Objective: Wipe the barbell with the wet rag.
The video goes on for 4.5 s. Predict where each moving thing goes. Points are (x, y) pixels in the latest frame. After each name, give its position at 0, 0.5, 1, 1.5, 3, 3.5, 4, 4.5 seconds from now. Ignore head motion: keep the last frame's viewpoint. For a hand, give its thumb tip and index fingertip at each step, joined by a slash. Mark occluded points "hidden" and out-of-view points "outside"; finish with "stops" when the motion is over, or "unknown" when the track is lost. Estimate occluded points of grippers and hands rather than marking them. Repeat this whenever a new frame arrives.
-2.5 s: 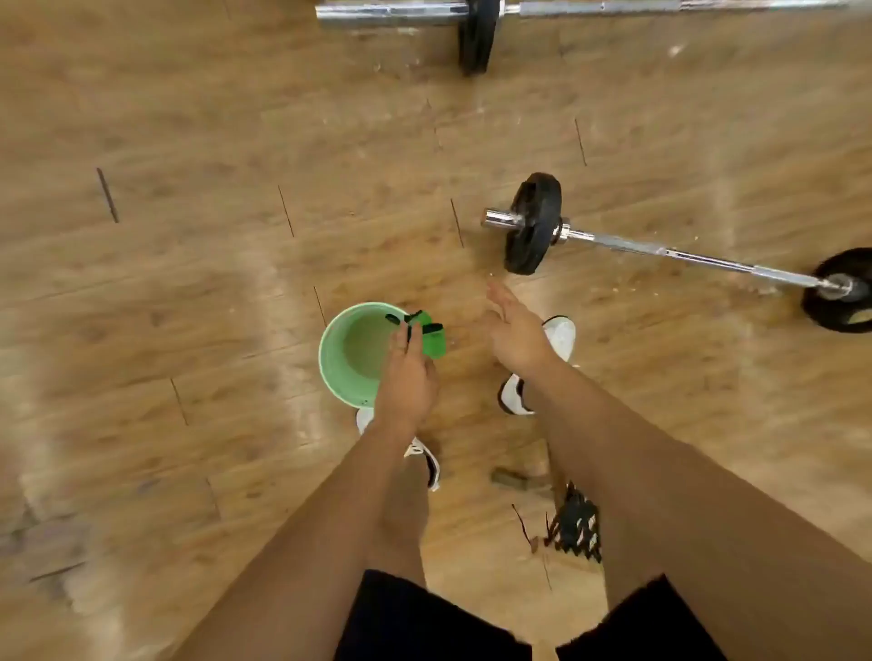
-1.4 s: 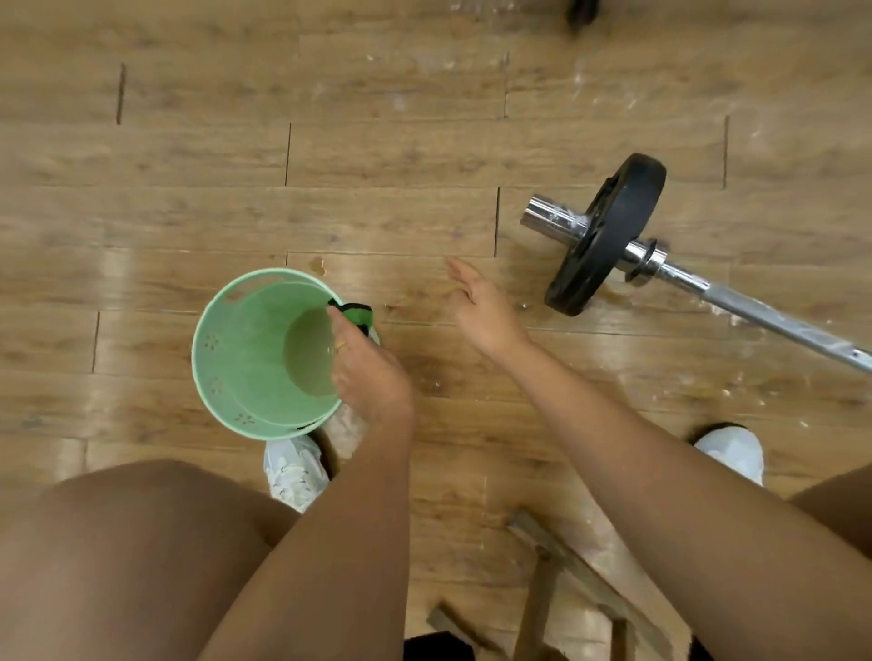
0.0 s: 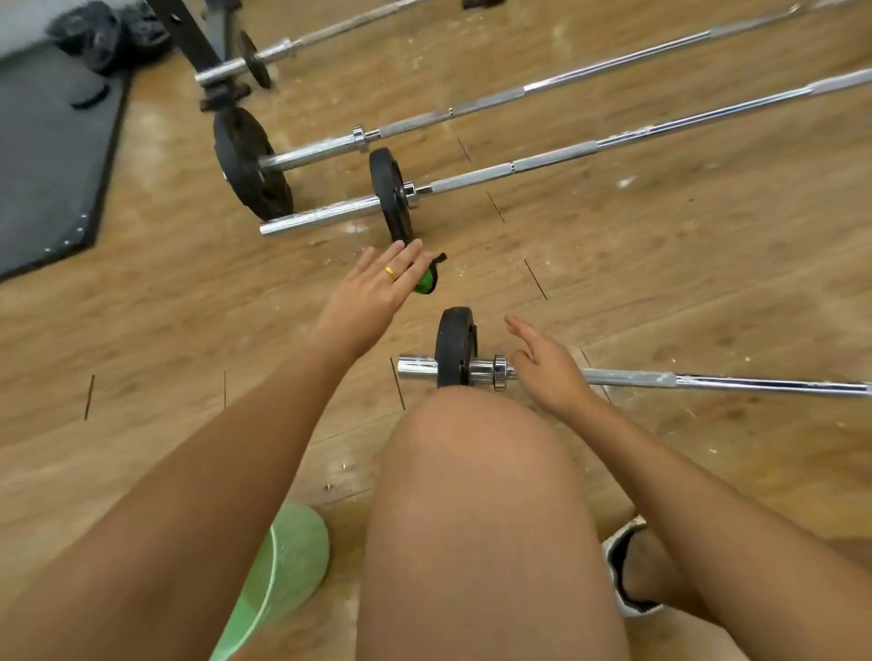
green rag with black trim: (425, 277) (414, 353) (414, 353) (408, 356) (408, 370) (406, 383) (404, 395) (405, 417)
short chrome barbell with black plates: (661, 380) (661, 380) (649, 377) (638, 376) (638, 383) (640, 393) (640, 399) (645, 416)
left hand: (375, 293)/(419, 250) (406, 378)/(430, 346) (428, 361)/(417, 341) (429, 362)/(427, 338) (428, 372)/(425, 350) (427, 392)/(422, 363) (413, 417)/(424, 375) (413, 438)/(423, 388)
right hand: (518, 351)/(509, 312) (517, 375)/(520, 361) (518, 381)/(521, 358) (522, 392)/(522, 362) (525, 405)/(522, 369) (528, 418)/(522, 376) (529, 430)/(521, 385) (530, 455)/(521, 403)

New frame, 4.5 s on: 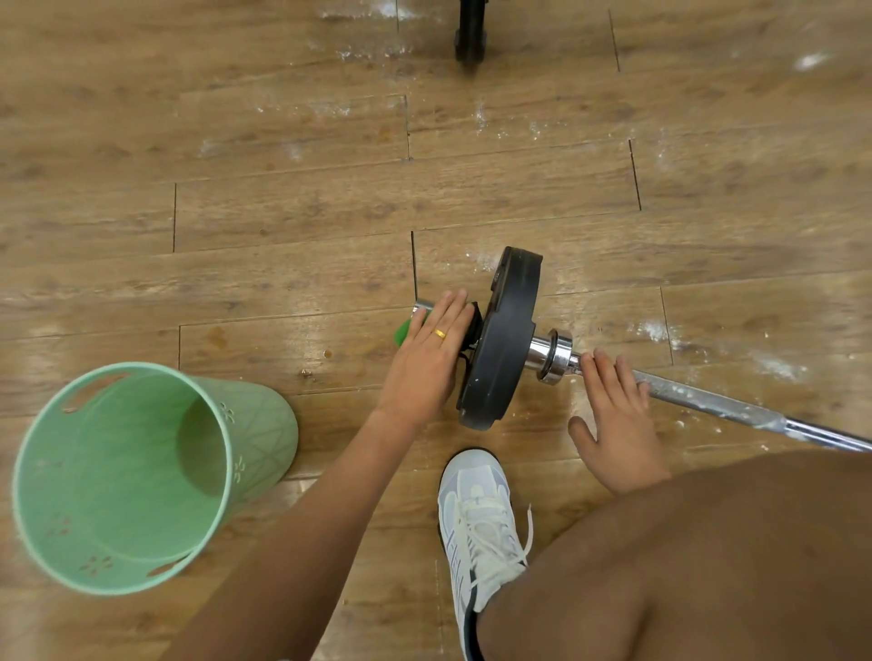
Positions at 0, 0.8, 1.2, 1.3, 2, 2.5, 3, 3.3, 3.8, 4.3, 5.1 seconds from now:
green rag with black trim: (429, 328) (434, 277) (442, 251) (442, 252) (460, 226) (457, 212) (449, 241) (440, 263) (434, 290) (420, 322) (408, 354)
short chrome barbell with black plates: (747, 414) (755, 375) (762, 353) (765, 353) (775, 315) (772, 315) (768, 346) (763, 364) (752, 395) (742, 420) (703, 444)
left hand: (431, 356)/(464, 298) (449, 293)/(473, 244) (474, 271)/(491, 233) (461, 276)/(489, 233) (466, 254)/(498, 198) (503, 222)/(510, 197) (462, 261)/(498, 214) (458, 287)/(485, 237) (464, 307)/(482, 257) (434, 348)/(459, 295) (433, 379)/(457, 331)
right hand: (575, 415)/(589, 353) (576, 364)/(598, 309) (585, 347)/(604, 287) (585, 346)/(606, 287) (592, 308)/(620, 245) (591, 308)/(618, 245) (582, 339)/(612, 273) (575, 363)/(606, 293) (570, 398)/(596, 324) (562, 427)/(590, 352) (559, 449)/(574, 391)

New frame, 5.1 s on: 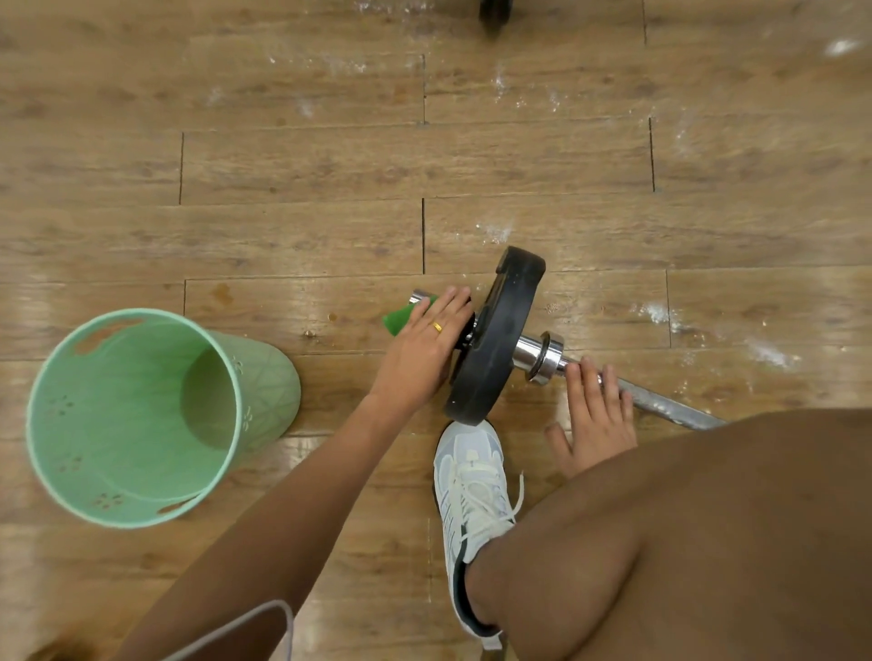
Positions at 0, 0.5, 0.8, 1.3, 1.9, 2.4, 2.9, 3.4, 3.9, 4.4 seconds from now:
green rag with black trim: (414, 319) (438, 272) (475, 245) (624, 225) (566, 247) (572, 245) (574, 238) (576, 228) (582, 216) (576, 239)
short chrome barbell with black plates: (695, 418) (742, 400) (755, 388) (769, 376) (779, 359) (785, 350) (789, 341) (744, 307) (811, 320) (807, 336)
left hand: (437, 345)/(464, 298) (455, 297)/(487, 250) (474, 231)/(491, 203) (619, 255)/(683, 211) (601, 258)/(607, 216) (597, 261)/(614, 210) (587, 264)/(612, 208) (594, 246)/(621, 193) (604, 227)/(620, 182) (583, 261)/(610, 211)
right hand: (555, 418)/(574, 364) (570, 374)/(595, 318) (587, 357)/(609, 299) (653, 360)/(682, 307) (655, 342)/(695, 286) (677, 337)/(704, 279) (666, 330)/(707, 271) (734, 342)/(742, 279) (762, 332)/(777, 289) (754, 363)/(770, 307)

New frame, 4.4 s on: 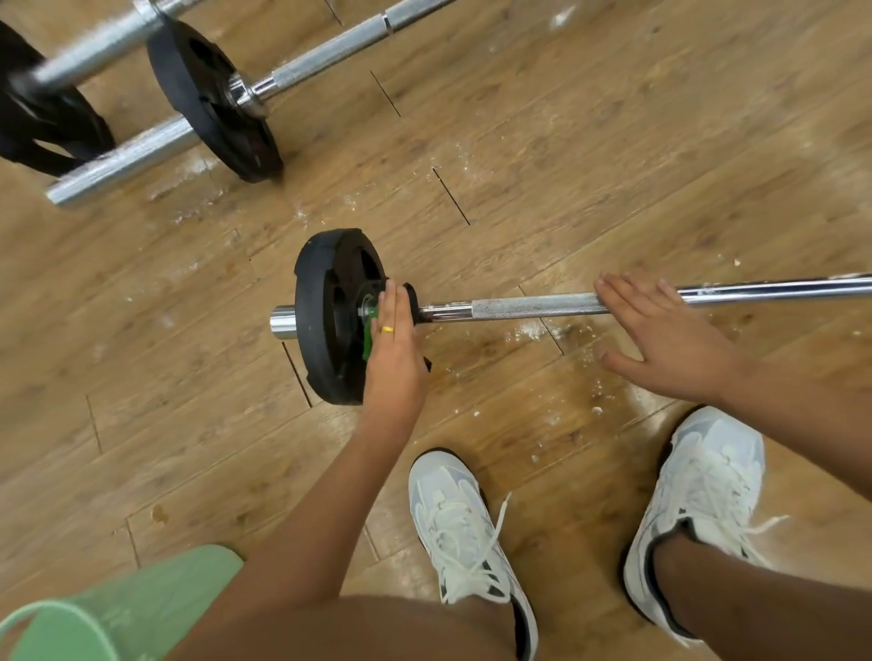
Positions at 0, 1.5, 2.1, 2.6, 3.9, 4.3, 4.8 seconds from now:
green rag with black trim: (380, 324) (407, 415) (402, 428) (398, 417) (379, 336) (379, 318) (380, 299)
short chrome barbell with black plates: (634, 300) (640, 420) (645, 422) (646, 407) (632, 328) (628, 304) (631, 281)
left hand: (403, 337)/(393, 286) (421, 431)/(399, 388) (416, 451)/(396, 406) (412, 431)/(395, 388) (408, 324)/(397, 283) (401, 318)/(395, 269) (403, 308)/(391, 251)
right hand: (601, 352)/(600, 282) (639, 477)/(616, 407) (649, 481)/(617, 411) (642, 464)/(613, 395) (618, 390)/(606, 310) (612, 360)/(601, 280) (607, 330)/(599, 252)

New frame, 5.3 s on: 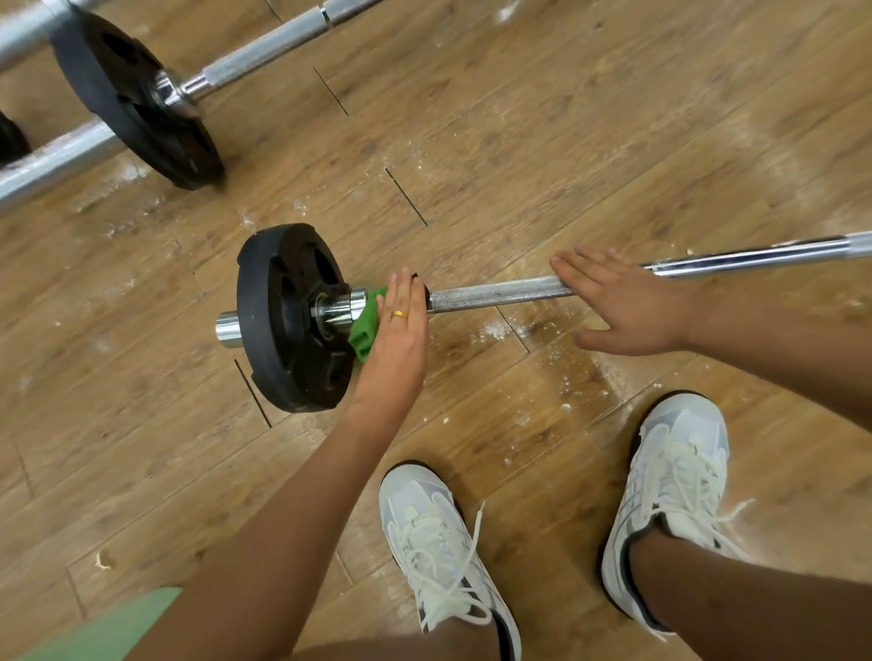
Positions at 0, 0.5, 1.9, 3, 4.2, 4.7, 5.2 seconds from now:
green rag with black trim: (377, 319) (382, 334) (403, 363) (409, 425) (406, 467) (411, 445) (423, 392)
short chrome barbell with black plates: (599, 279) (601, 306) (609, 348) (618, 398) (629, 448) (626, 425) (626, 375)
left hand: (387, 339)/(407, 273) (396, 357)/(410, 288) (402, 390)/(425, 325) (413, 454)/(437, 386) (412, 501)/(439, 430) (424, 478)/(452, 405) (440, 414)/(461, 347)
right hand: (569, 334)/(557, 253) (581, 367)/(564, 280) (591, 406)/(571, 324) (615, 463)/(580, 385) (630, 505)/(594, 437) (623, 482)/(590, 411) (604, 426)/(580, 353)

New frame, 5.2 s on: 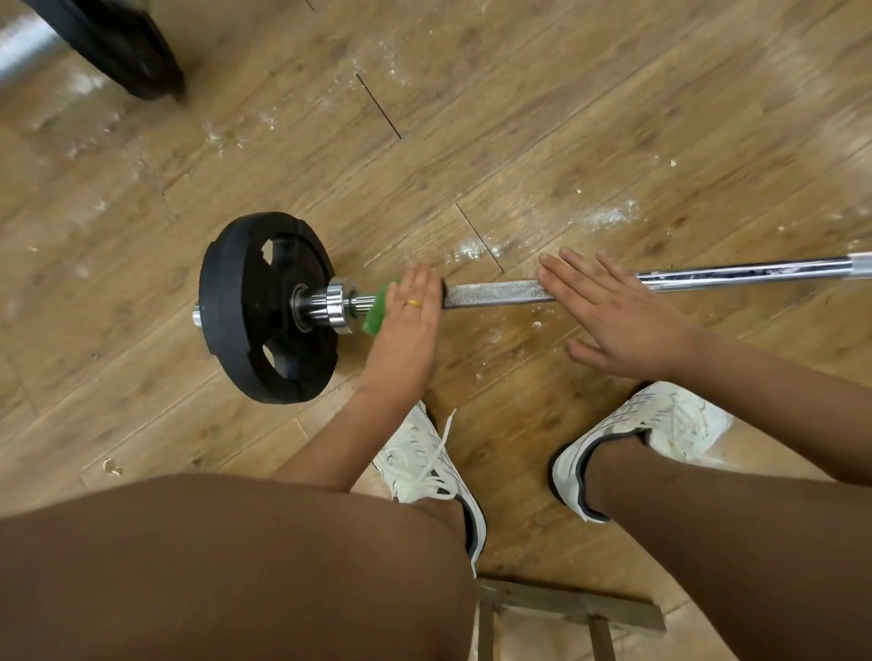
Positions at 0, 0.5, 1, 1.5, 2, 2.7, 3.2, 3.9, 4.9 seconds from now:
green rag with black trim: (390, 305) (396, 269) (401, 241) (425, 219) (423, 208) (422, 217) (437, 238) (460, 266) (456, 275)
short chrome barbell with black plates: (589, 286) (583, 249) (589, 225) (570, 204) (534, 192) (536, 191) (539, 214) (549, 251) (550, 265)
left hand: (408, 328)/(427, 260) (413, 292)/(439, 228) (420, 261)/(448, 200) (469, 231)/(460, 172) (385, 225)/(364, 180) (380, 229)/(359, 187) (382, 266)/(359, 215) (384, 305)/(365, 257) (391, 329)/(365, 274)
right hand: (566, 338)/(546, 266) (555, 301)/(545, 227) (554, 278)/(547, 199) (532, 257)/(522, 174) (447, 251)/(429, 194) (445, 213)/(417, 189) (476, 240)/(434, 207) (452, 306)/(442, 252) (500, 284)/(440, 242)

